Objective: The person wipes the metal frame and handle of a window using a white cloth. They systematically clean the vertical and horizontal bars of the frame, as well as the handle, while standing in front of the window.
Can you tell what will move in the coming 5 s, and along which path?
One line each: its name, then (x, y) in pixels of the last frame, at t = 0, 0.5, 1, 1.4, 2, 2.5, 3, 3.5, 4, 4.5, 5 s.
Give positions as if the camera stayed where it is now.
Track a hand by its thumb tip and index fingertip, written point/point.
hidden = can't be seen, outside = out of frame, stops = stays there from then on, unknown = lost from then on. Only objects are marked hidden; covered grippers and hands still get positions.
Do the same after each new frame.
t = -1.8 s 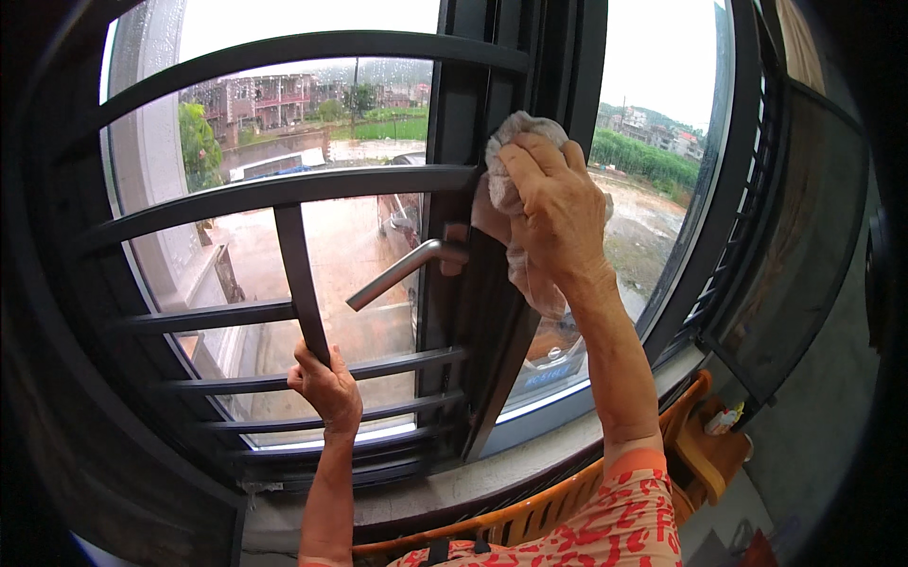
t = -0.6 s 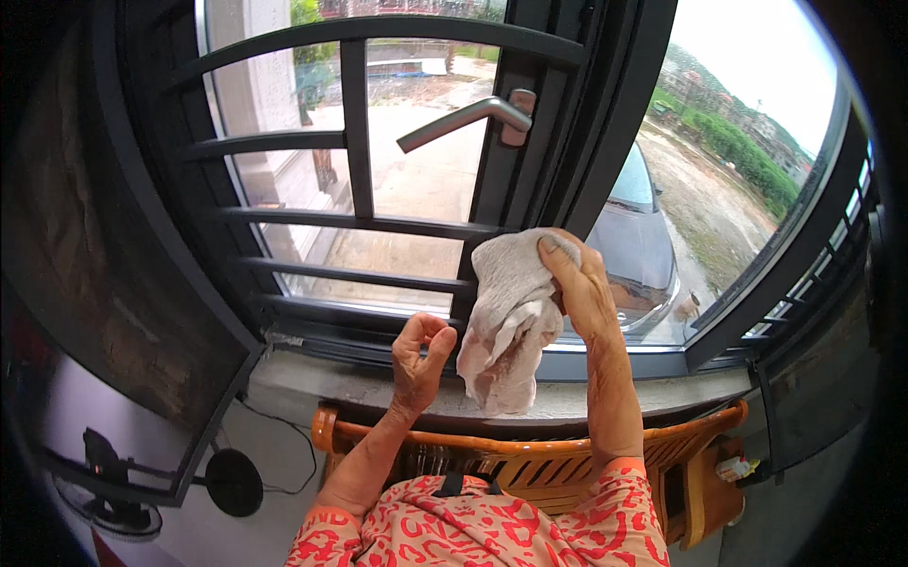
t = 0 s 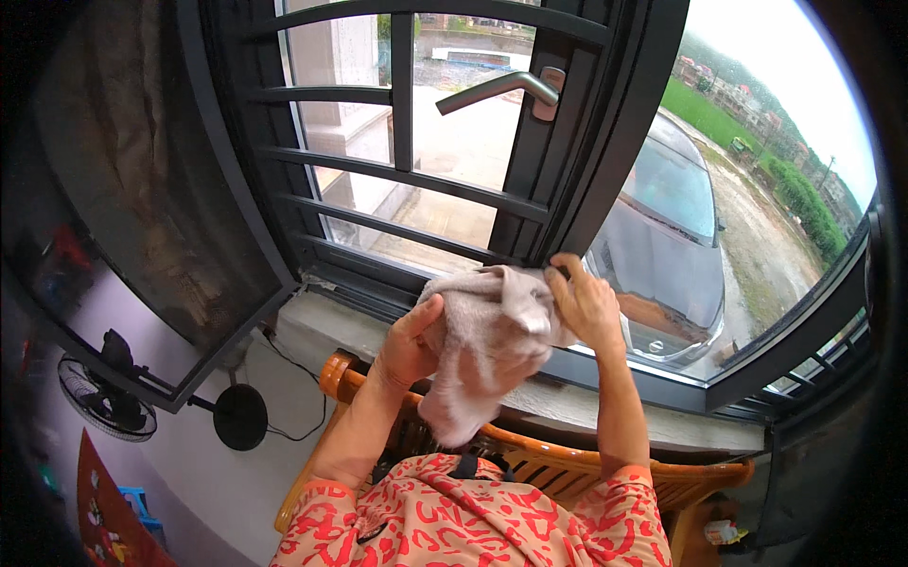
white cloth: (485, 340) (483, 337) (474, 353) (492, 345) (603, 157) (616, 154) (598, 173) (619, 120) (593, 179) (631, 84) (622, 111)
left hand: (433, 293)/(478, 289) (456, 306)/(475, 283) (454, 338)/(472, 315) (459, 316)/(419, 279) (607, 190)/(618, 148) (624, 175)/(632, 147) (597, 184)/(599, 158) (619, 116)/(611, 81) (599, 190)/(597, 161) (632, 81)/(635, 38) (632, 120)/(643, 85)
right hand: (552, 274)/(559, 264) (527, 338)/(513, 292) (506, 344)/(520, 287) (530, 304)/(521, 279) (579, 236)/(607, 208) (588, 246)/(599, 232) (560, 245)/(601, 239) (541, 243)/(598, 240) stops

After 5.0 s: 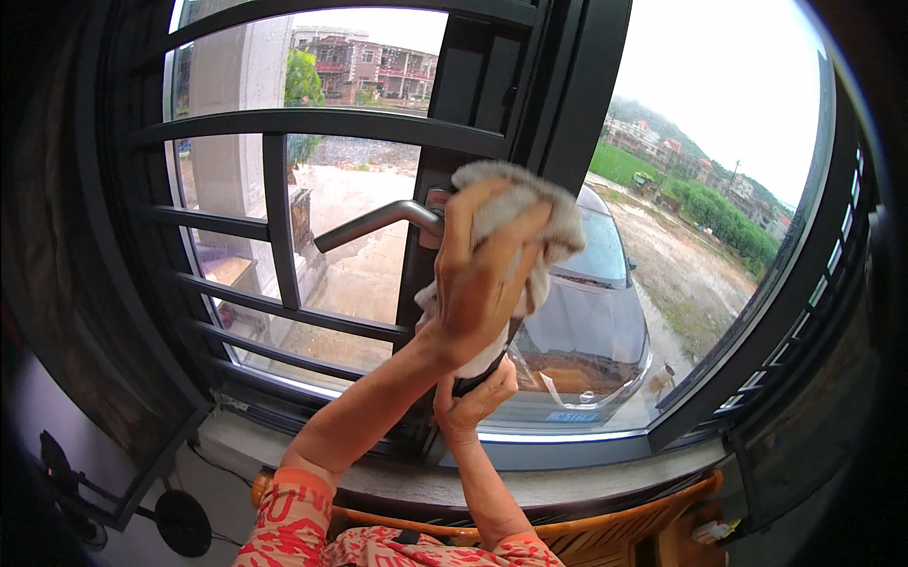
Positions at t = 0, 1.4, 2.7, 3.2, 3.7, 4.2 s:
white cloth: (516, 238) (461, 287) (445, 290) (440, 315) (452, 286) (428, 351)
left hand: (528, 242)/(541, 207) (463, 299)/(467, 265) (450, 283)/(449, 255) (443, 318)/(447, 293) (458, 275)/(459, 248) (454, 350)/(437, 332)

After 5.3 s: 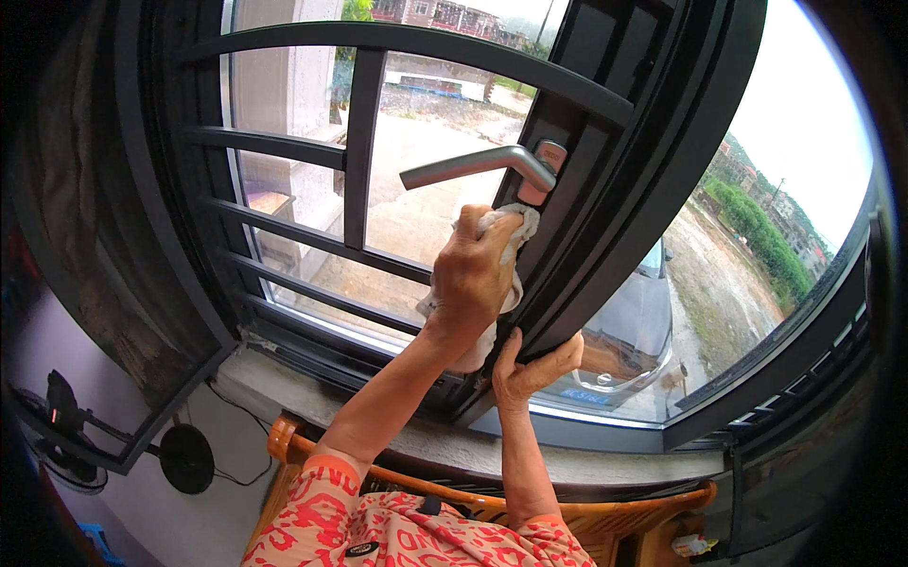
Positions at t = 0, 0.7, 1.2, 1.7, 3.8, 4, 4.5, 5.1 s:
white cloth: (497, 262) (488, 300) (472, 278) (475, 304) (480, 338) (478, 330) (485, 326) (503, 266)
left hand: (509, 244)/(513, 220) (505, 298)/(515, 281) (484, 266)/(495, 243) (503, 309)/(507, 299) (489, 338)/(494, 324) (483, 320)/(482, 303) (491, 317)/(493, 302) (508, 282)/(525, 247)

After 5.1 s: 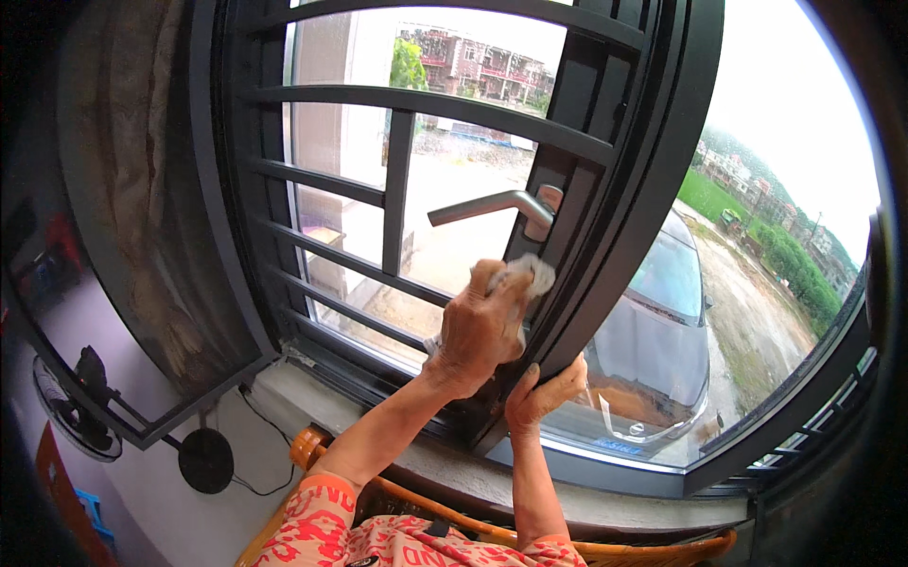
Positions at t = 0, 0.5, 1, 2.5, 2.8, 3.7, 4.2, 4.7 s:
white cloth: (511, 291) (522, 157) (383, 122) (395, 174) (396, 156) (382, 182) (397, 190) (393, 173)
left hand: (516, 306)/(528, 274) (548, 174)/(570, 128) (396, 108)/(399, 86) (418, 171)/(395, 151) (429, 154)/(397, 129) (413, 175)/(386, 149) (420, 191)/(404, 157) (429, 165)/(391, 135)
right hand: (533, 364)/(578, 352) (549, 362)/(591, 343) (574, 304)/(621, 295) (577, 313)/(609, 298) (577, 312)/(608, 297) (569, 317)/(596, 299) (567, 319)/(593, 301) (568, 318)/(581, 300)

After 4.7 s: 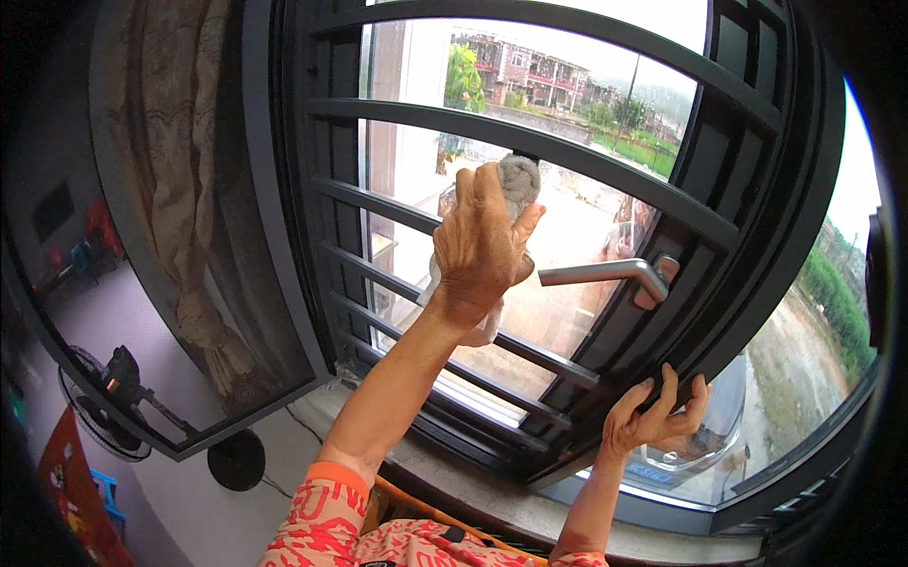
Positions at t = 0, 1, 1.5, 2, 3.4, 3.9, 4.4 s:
white cloth: (499, 220) (478, 266) (462, 338) (464, 265) (393, 235) (450, 263) (403, 241)
left hand: (539, 214)/(499, 175) (516, 256)/(527, 234) (495, 339)/(497, 324) (491, 255)/(484, 226) (417, 213)/(406, 199) (477, 267)/(486, 234) (422, 242)/(422, 202)
right hand: (657, 383)/(672, 367) (650, 384)/(658, 367) (650, 386)/(656, 368) (651, 387)/(657, 369) (665, 390)/(674, 373) (543, 366)/(548, 347) (542, 211)/(567, 151)

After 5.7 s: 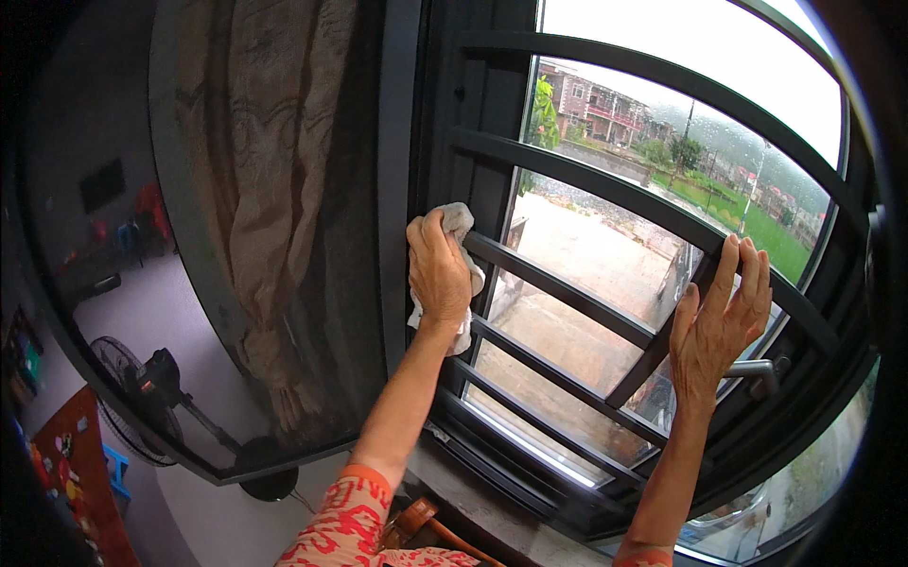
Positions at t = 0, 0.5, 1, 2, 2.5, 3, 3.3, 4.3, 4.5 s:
white cloth: (454, 262) (485, 281) (485, 280) (525, 340) (574, 392) (597, 417) (584, 415) (448, 329) (454, 339)
left hand: (451, 231)/(442, 213) (495, 263)/(496, 241) (489, 263)/(488, 239) (491, 269)/(508, 274) (555, 314)/(575, 315) (605, 339)/(619, 344) (604, 359)/(612, 361) (447, 297)/(436, 294) (459, 308)/(448, 302)
right hand: (697, 290)/(731, 238) (684, 287)/(728, 236) (684, 292)/(727, 238) (674, 295)/(724, 238) (668, 296)/(721, 236) (667, 295)/(719, 237) (676, 294)/(725, 238) stops

